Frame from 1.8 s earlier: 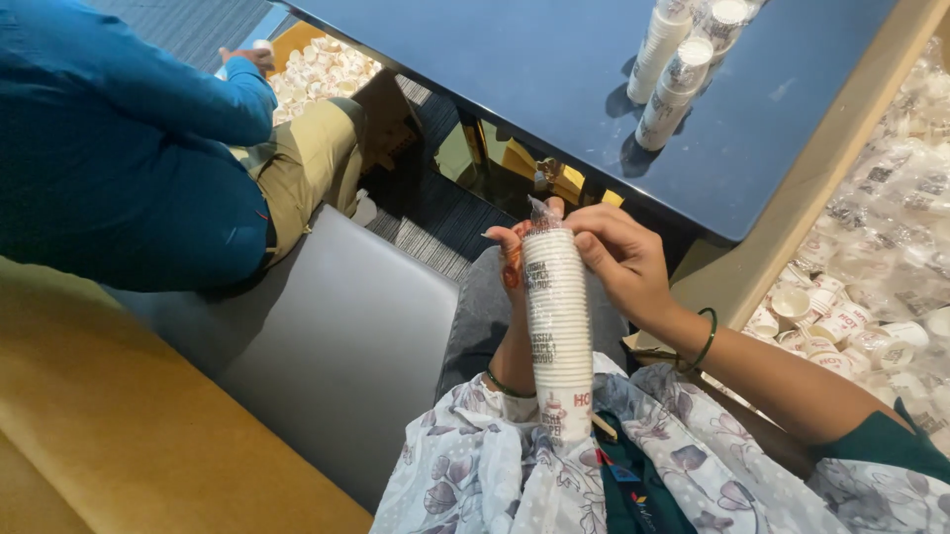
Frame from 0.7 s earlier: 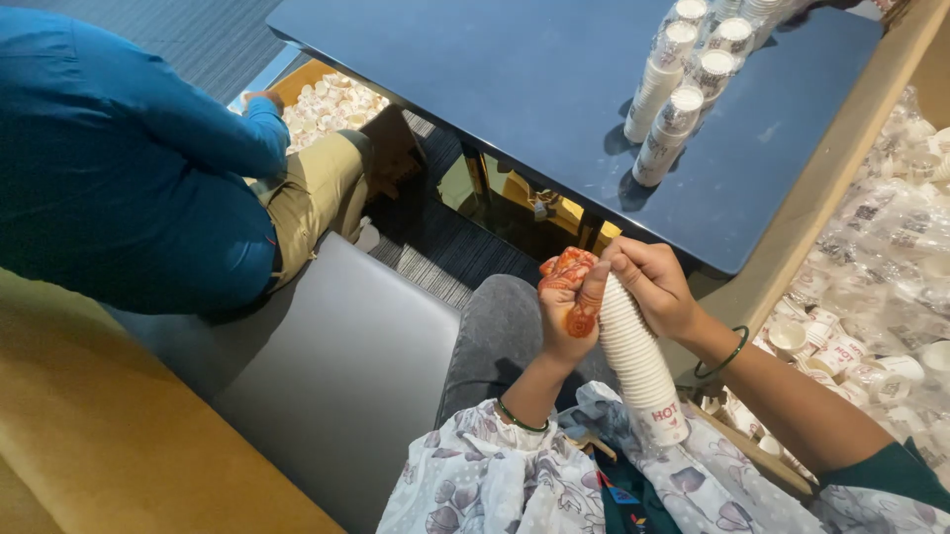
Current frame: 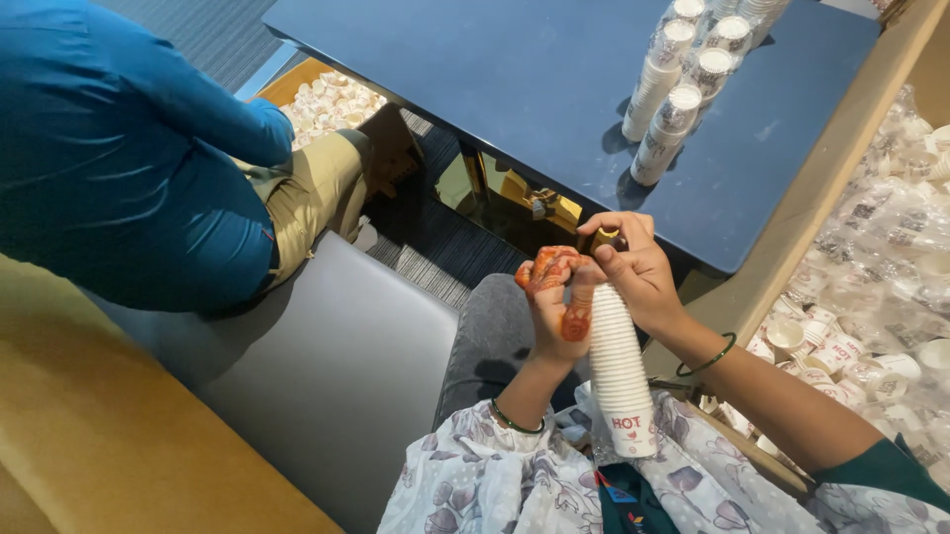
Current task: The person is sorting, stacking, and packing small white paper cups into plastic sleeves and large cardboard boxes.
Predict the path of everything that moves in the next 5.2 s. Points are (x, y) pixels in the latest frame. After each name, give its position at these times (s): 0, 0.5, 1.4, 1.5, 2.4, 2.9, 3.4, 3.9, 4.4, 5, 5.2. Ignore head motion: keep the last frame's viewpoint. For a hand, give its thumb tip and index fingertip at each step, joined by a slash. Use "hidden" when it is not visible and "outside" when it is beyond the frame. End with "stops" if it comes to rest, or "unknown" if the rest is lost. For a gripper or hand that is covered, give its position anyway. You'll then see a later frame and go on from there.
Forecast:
plastic-wrapped stack of paper cups: (620, 368) (629, 352) (814, 122) (825, 116) (699, 136) stops
short stack of paper cups: hidden hidden hidden hidden hidden hidden hidden (785, 309) (850, 326) (831, 336) (821, 358)
left hand: (594, 266)/(598, 276) (579, 258)/(555, 228) (511, 240)/(528, 224) (513, 239)/(529, 224) (629, 266)/(633, 265) (800, 423)/(814, 417) (791, 410)/(799, 414) (803, 372)/(812, 375) (848, 384)/(836, 299) (790, 274)/(785, 269) (786, 289)/(778, 250)
right hand: (599, 257)/(580, 274) (601, 243)/(594, 264) (864, 124)/(853, 105) (849, 122)/(890, 96) (794, 183)/(840, 129) (784, 335)/(773, 319) (741, 300)/(745, 281) (790, 300)/(784, 289) (847, 331)/(842, 330) (837, 341)/(842, 298) (822, 372)/(840, 310)

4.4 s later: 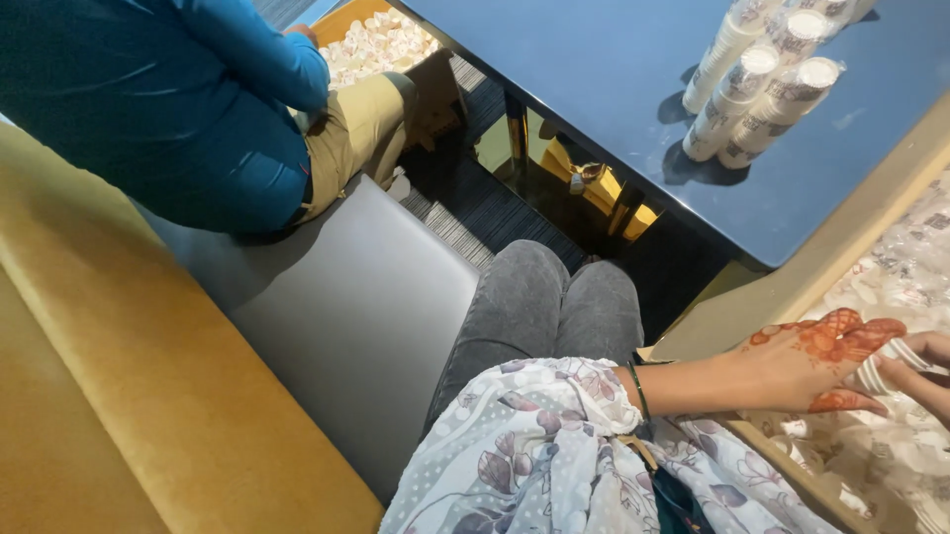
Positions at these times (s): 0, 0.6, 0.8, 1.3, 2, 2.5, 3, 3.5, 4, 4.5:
unwrapped stack of paper cups: hidden (837, 304) (842, 312) (850, 347) (877, 395) (876, 379) (879, 386) (880, 379) (878, 384) (881, 391)
short stack of paper cups: (895, 363) (876, 369) (862, 390) (941, 387) (912, 394) hidden hidden hidden hidden hidden
left hand: (890, 419)/(894, 330) (850, 297)/(844, 291) (845, 310)/(842, 270) (842, 359)/(828, 316) (886, 437)/(881, 377) (891, 392)/(878, 365) (898, 405)/(881, 368) (888, 407)/(873, 351) (895, 404)/(884, 358) (891, 415)/(885, 377)
right hand: (890, 368)/(884, 367) (882, 375)/(896, 332) (860, 404)/(892, 343) (909, 386)/(925, 347) outside/(905, 338) (859, 385)/(858, 376) (828, 415)/(838, 388) (928, 414)/(938, 373) (796, 405)/(805, 400) outside

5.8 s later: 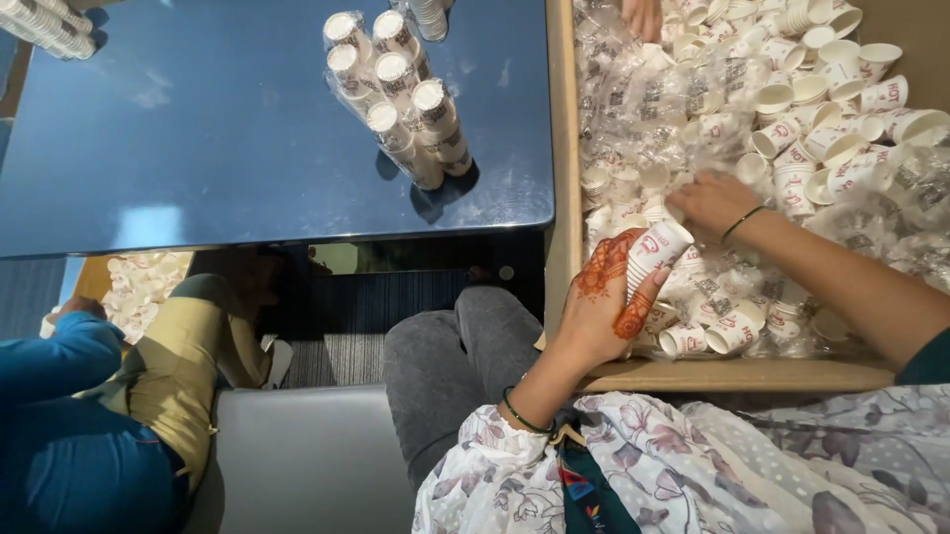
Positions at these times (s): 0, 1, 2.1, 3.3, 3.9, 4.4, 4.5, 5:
unwrapped stack of paper cups: (653, 260) (645, 250) (664, 243) (627, 249) (627, 237) (630, 239) (637, 243) (639, 246)
white paper cup: hidden hidden hidden hidden hidden (695, 143) (700, 161) (649, 203)
left hand: (662, 274)/(643, 233) (644, 268)/(630, 219) (656, 275)/(647, 214) (629, 262)/(608, 202) (632, 250)/(601, 192) (630, 251)/(602, 194) (633, 255)/(611, 198) (636, 259)/(625, 206)
right hand: (691, 219)/(675, 203) (674, 215)/(664, 210) (653, 197)/(632, 186) (647, 231)/(621, 198) (640, 225)/(641, 219) (703, 147)/(694, 122) (718, 171)/(696, 149) (664, 189)/(629, 187)

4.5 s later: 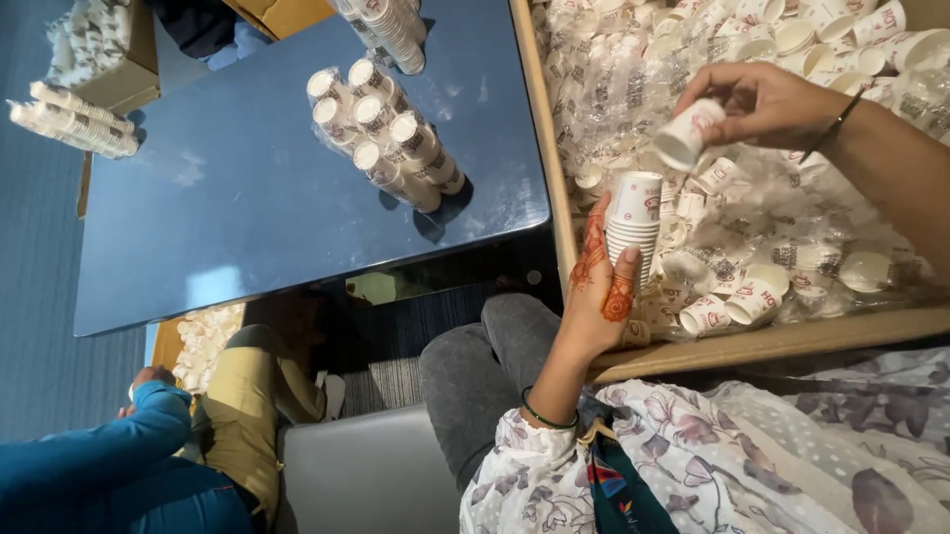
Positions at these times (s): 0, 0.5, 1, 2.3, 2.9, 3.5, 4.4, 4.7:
unwrapped stack of paper cups: (632, 231) (636, 234) (653, 227) (609, 217) (618, 213) (646, 221) (622, 203) (621, 200)
white paper cup: (689, 133) (636, 190) (664, 196) hidden hidden hidden hidden hidden
left hand: (630, 245)/(599, 192) (635, 248)/(614, 197) (647, 253)/(633, 203) (607, 240)/(573, 189) (606, 235)/(590, 186) (634, 257)/(620, 202) (620, 249)/(586, 197) (615, 244)/(591, 193)
right hand: (709, 139)/(683, 122) (658, 169)/(624, 174) (659, 229)/(650, 216) (638, 191)/(581, 194) (640, 204)/(621, 169) (663, 159)/(630, 189) (633, 243)/(632, 237) (683, 66)/(657, 85)

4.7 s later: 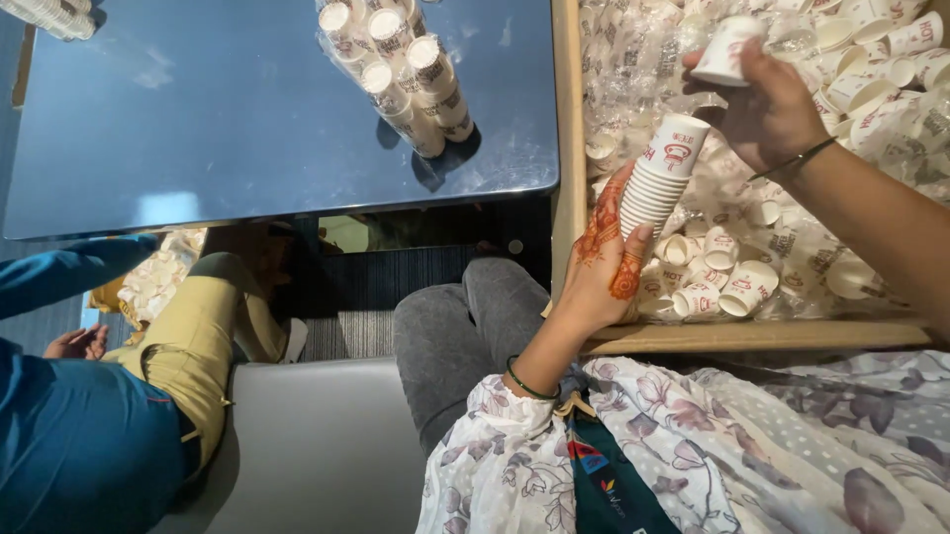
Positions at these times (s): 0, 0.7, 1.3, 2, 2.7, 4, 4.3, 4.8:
unwrapped stack of paper cups: (659, 181) (641, 186) (649, 186) (659, 207) (647, 183) (648, 176) (658, 180) (669, 184)
white paper cup: (727, 52) (655, 135) (664, 137) hidden hidden hidden hidden hidden
white paper cup: hidden hidden hidden (687, 145) (661, 131) hidden hidden hidden
right hand: (738, 52)/(703, 70) (674, 160)/(639, 155) (630, 263)/(623, 256) (721, 119)/(683, 112) (645, 224)/(624, 193) (669, 162)/(659, 168) (663, 298)/(640, 293) (766, 60)/(752, 68)

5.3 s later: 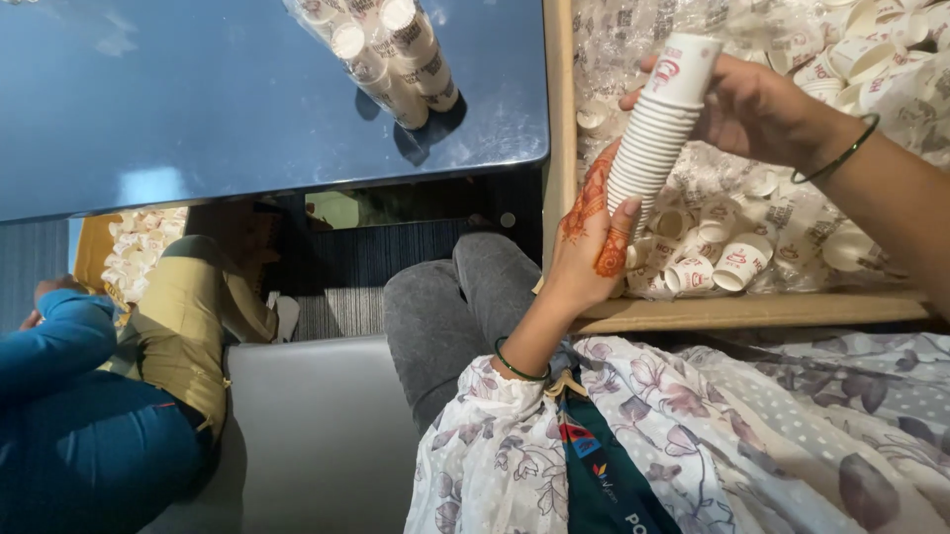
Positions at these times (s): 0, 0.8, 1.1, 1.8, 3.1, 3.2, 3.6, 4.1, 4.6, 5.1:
unwrapped stack of paper cups: (658, 136) (681, 134) (685, 138) (573, 110) (432, 123) stops
few nested paper cups: (681, 71) (699, 78) (708, 86) hidden hidden hidden hidden hidden hidden hidden
white paper cup: hidden hidden (725, 36) (567, 40) hidden hidden hidden hidden hidden hidden
clear plastic sleeve: hidden hidden hidden hidden (652, 130) (633, 141) (622, 167) (601, 187) (586, 178) (538, 136)
left hand: (634, 199)/(621, 146) (640, 202)/(633, 149) (641, 205)/(637, 154) (588, 177)/(563, 117) (628, 180)/(589, 110) (589, 177)/(599, 138) (587, 158)/(590, 137) (540, 151)/(547, 134) (512, 151)/(509, 152) (481, 136)/(474, 149)
right hand: (743, 99)/(649, 80) (711, 96)/(692, 90) (715, 75)/(741, 12) (700, 89)/(676, 66) (696, 75)/(714, 50) (672, 100)/(677, 81) (649, 144)/(638, 130) (641, 165)/(635, 163) (552, 72)/(534, 79) (536, 88)/(545, 81)

